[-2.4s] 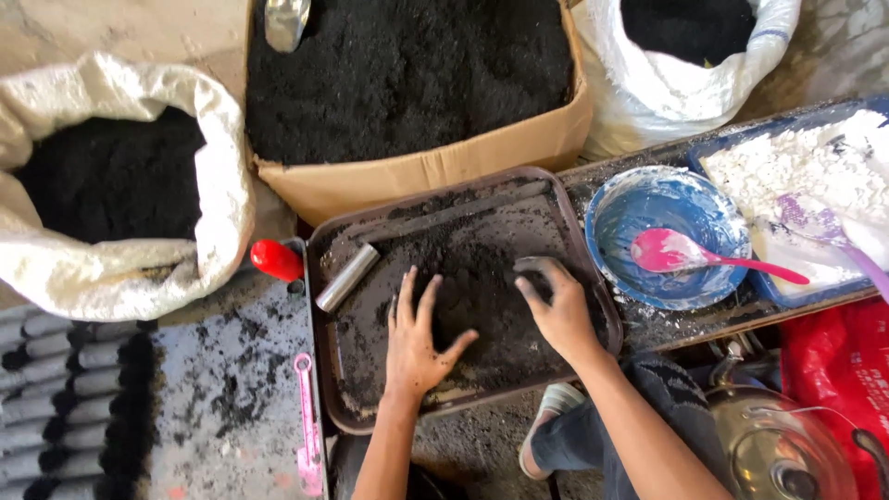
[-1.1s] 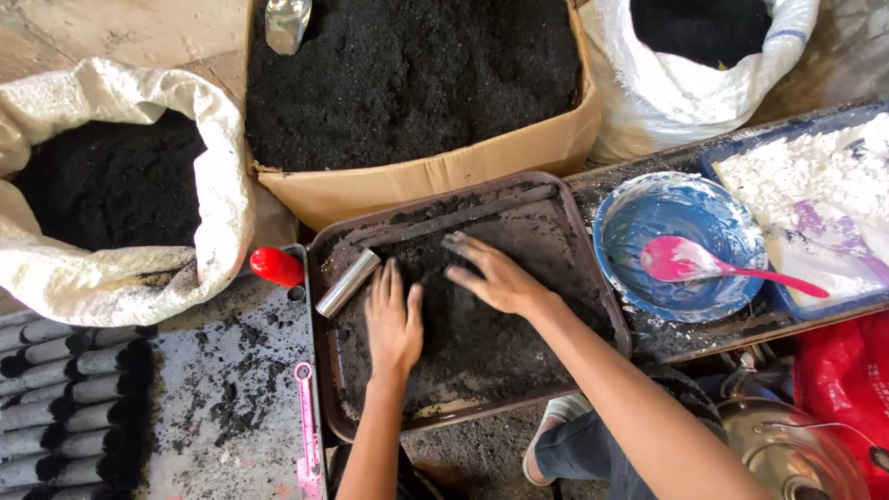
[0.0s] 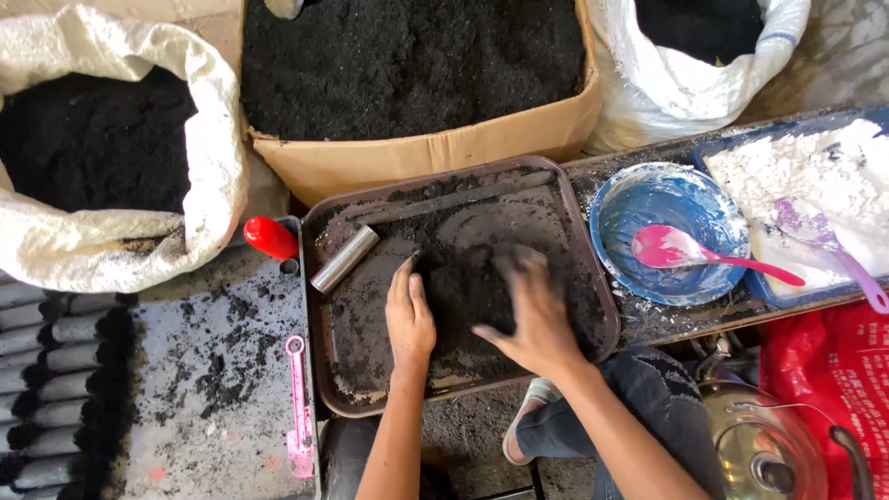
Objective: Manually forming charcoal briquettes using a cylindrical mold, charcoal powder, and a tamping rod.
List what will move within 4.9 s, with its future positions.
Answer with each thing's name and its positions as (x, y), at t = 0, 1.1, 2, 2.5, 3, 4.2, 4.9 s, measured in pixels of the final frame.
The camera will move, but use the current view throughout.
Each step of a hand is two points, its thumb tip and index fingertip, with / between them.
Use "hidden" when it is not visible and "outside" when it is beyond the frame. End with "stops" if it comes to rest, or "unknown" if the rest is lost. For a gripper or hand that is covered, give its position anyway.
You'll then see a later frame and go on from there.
pile of damp black charcoal mixture: (463, 294) (420, 285) (449, 288) (450, 283) (447, 286) (425, 297) (419, 291)
pinch of white powder: hidden hidden hidden hidden (763, 194) (416, 272) (423, 275)
left hand: (410, 278)/(415, 259) (408, 276)/(395, 253) (451, 275)/(437, 260) (445, 275)/(431, 262) (443, 274)/(429, 261) (375, 279)/(384, 257) (376, 275)/(387, 253)
right hand: (471, 329)/(499, 258) (419, 285)/(403, 264) (768, 201)/(755, 182) (774, 217)/(759, 208) (751, 207)/(754, 193) (410, 273)/(406, 261) (414, 322)/(420, 253)

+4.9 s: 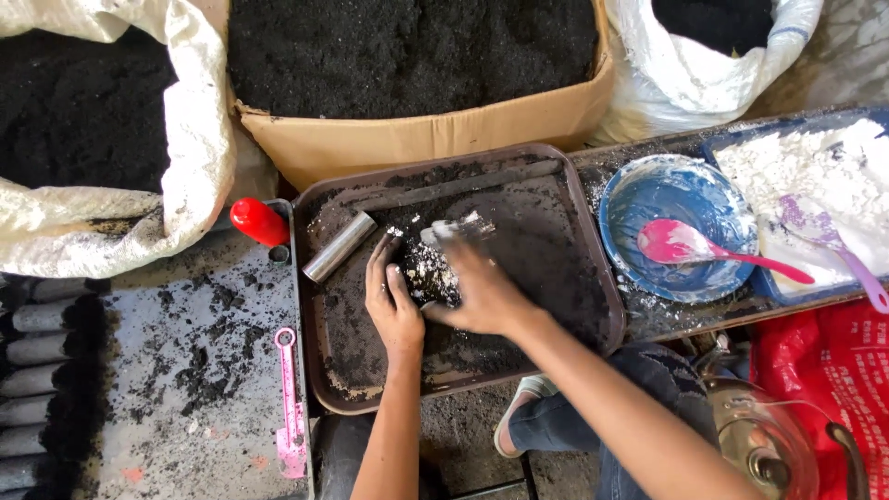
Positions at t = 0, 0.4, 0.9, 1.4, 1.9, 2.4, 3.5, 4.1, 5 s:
pile of damp black charcoal mixture: (428, 281) (438, 283) (439, 281) (430, 274) (424, 283) (451, 300) (488, 292) (450, 294) (474, 309)
pinch of white powder: (432, 264) (442, 244) (449, 270) (428, 250) hidden hidden hidden hidden hidden
left hand: (385, 263)/(394, 240) (406, 268)/(406, 243) (396, 268)/(404, 250) (393, 266)/(394, 238) (394, 268)/(390, 239) (431, 272)/(418, 247) (478, 269)/(459, 281) (438, 289)/(417, 247) (474, 284)/(464, 253)
right hand: (422, 314)/(429, 240) (432, 292)/(419, 271) (488, 294)/(480, 272) (410, 278)/(432, 231) (406, 265)/(408, 272) (449, 308)/(446, 263) (522, 262)/(528, 246) (451, 308)/(446, 270) (507, 282)/(491, 263)

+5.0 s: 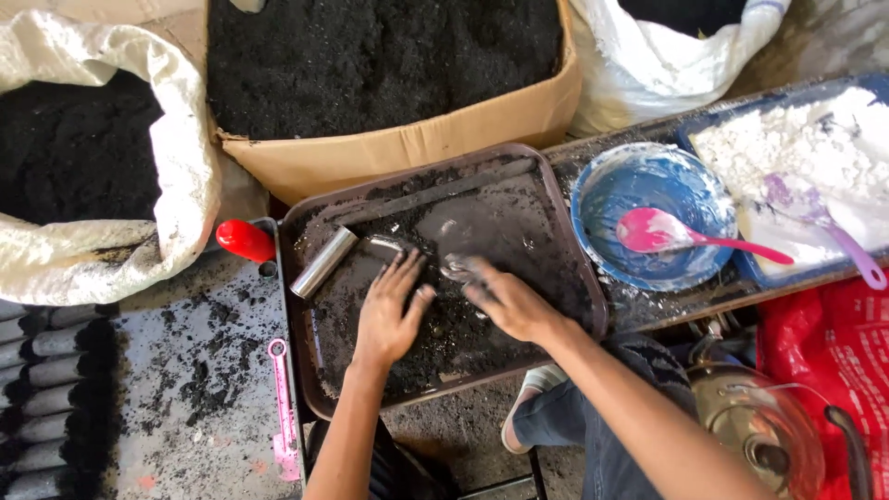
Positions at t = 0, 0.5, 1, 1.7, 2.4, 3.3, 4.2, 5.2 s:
pile of damp black charcoal mixture: (438, 312) (454, 305) (448, 314) (392, 292) (396, 301) (391, 312) (410, 317) (390, 309)
left hand: (436, 289)/(429, 258) (465, 328)/(463, 301) (461, 279)/(446, 279) (394, 288)/(369, 253) (377, 286)/(367, 257) (364, 289)/(365, 262) (353, 286)/(353, 261) (386, 304)/(342, 278)
right hand: (461, 285)/(454, 267) (496, 263)/(502, 244) (442, 377)/(469, 284) (403, 289)/(387, 255) (401, 330)/(376, 267) (396, 324)/(395, 304) (439, 384)/(444, 287) (420, 334)/(400, 280)

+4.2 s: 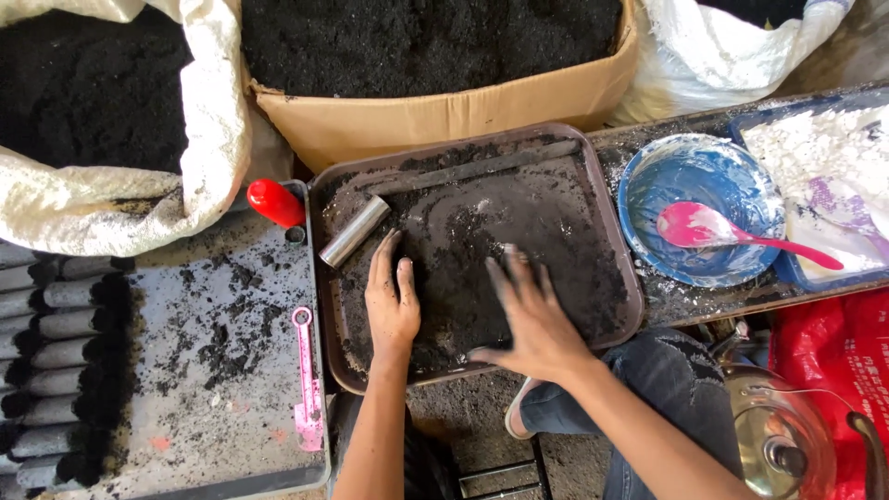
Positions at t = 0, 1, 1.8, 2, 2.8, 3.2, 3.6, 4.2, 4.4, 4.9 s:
pile of damp black charcoal mixture: (454, 294) (433, 285) (460, 254) (460, 255) (435, 250) (462, 247) (468, 245) (458, 231) (443, 250) (426, 255)
left hand: (399, 258)/(398, 232) (432, 280)/(384, 249) (475, 258)/(458, 248) (477, 302)/(453, 232) (452, 377)/(407, 272) (490, 338)/(448, 235) (457, 271)/(464, 232) (482, 283)/(451, 219) (415, 253)/(400, 216) (403, 252)/(397, 231)
right hand: (477, 365)/(491, 267) (463, 313)/(447, 256) (514, 343)/(501, 259) (533, 348)/(516, 262) (426, 275)/(426, 220) (511, 271)/(514, 216) (478, 331)/(479, 231) (477, 229)/(487, 183) (419, 253)/(417, 200) (419, 271)/(421, 255)

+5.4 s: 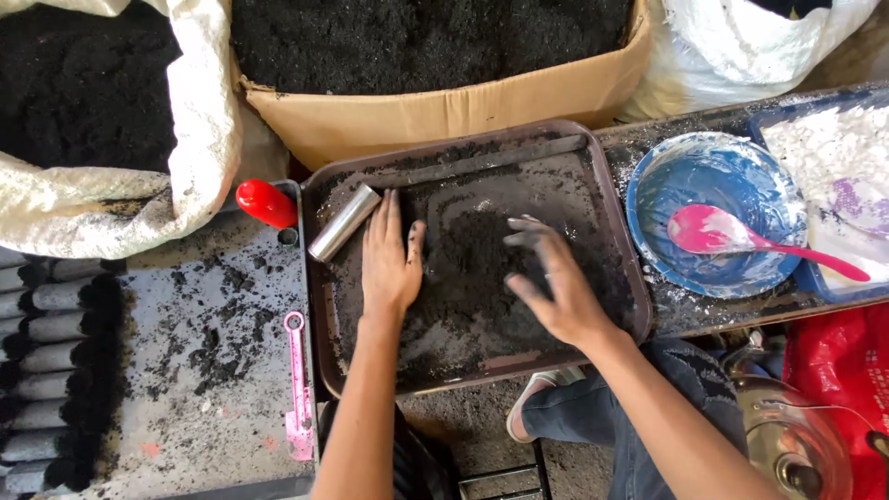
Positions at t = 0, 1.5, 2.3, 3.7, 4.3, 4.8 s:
pile of damp black charcoal mixture: (463, 264) (458, 255) (469, 248) (443, 238) (454, 251) (441, 251)
handful of black charcoal powder: hidden hidden hidden (440, 91) (454, 201) hidden
left hand: (420, 226)/(396, 192) (438, 246)/(436, 221) (452, 238)/(442, 215) (413, 238)/(417, 216) (406, 237)/(420, 216) (396, 239)/(406, 215)
right hand: (507, 279)/(507, 243) (452, 252)/(449, 229) (442, 163)/(458, 133) (413, 122)/(420, 106) (449, 210)/(445, 198) (445, 280)/(443, 224)

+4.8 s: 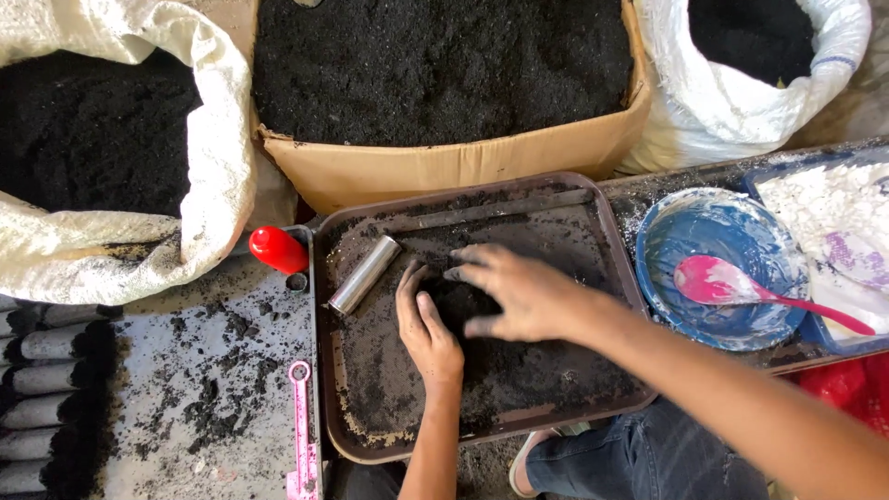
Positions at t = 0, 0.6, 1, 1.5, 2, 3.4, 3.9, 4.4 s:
pile of damp black charcoal mixture: (461, 306) (451, 305) (465, 304) (453, 307) (460, 321) (463, 310) (461, 325) (447, 310)
left hand: (417, 293)/(425, 267) (431, 295)/(424, 273) (433, 294)/(429, 269) (417, 298)/(425, 268) (426, 293)/(444, 271) (435, 297)/(441, 274) (423, 297)/(423, 270) (406, 299)/(408, 273)
right hand: (467, 336)/(463, 277) (434, 299)/(442, 306) (472, 345)/(452, 277) (445, 320)/(438, 293) (457, 336)/(451, 314) (444, 322)/(439, 293) (467, 357)/(440, 309) (425, 302)/(423, 272)

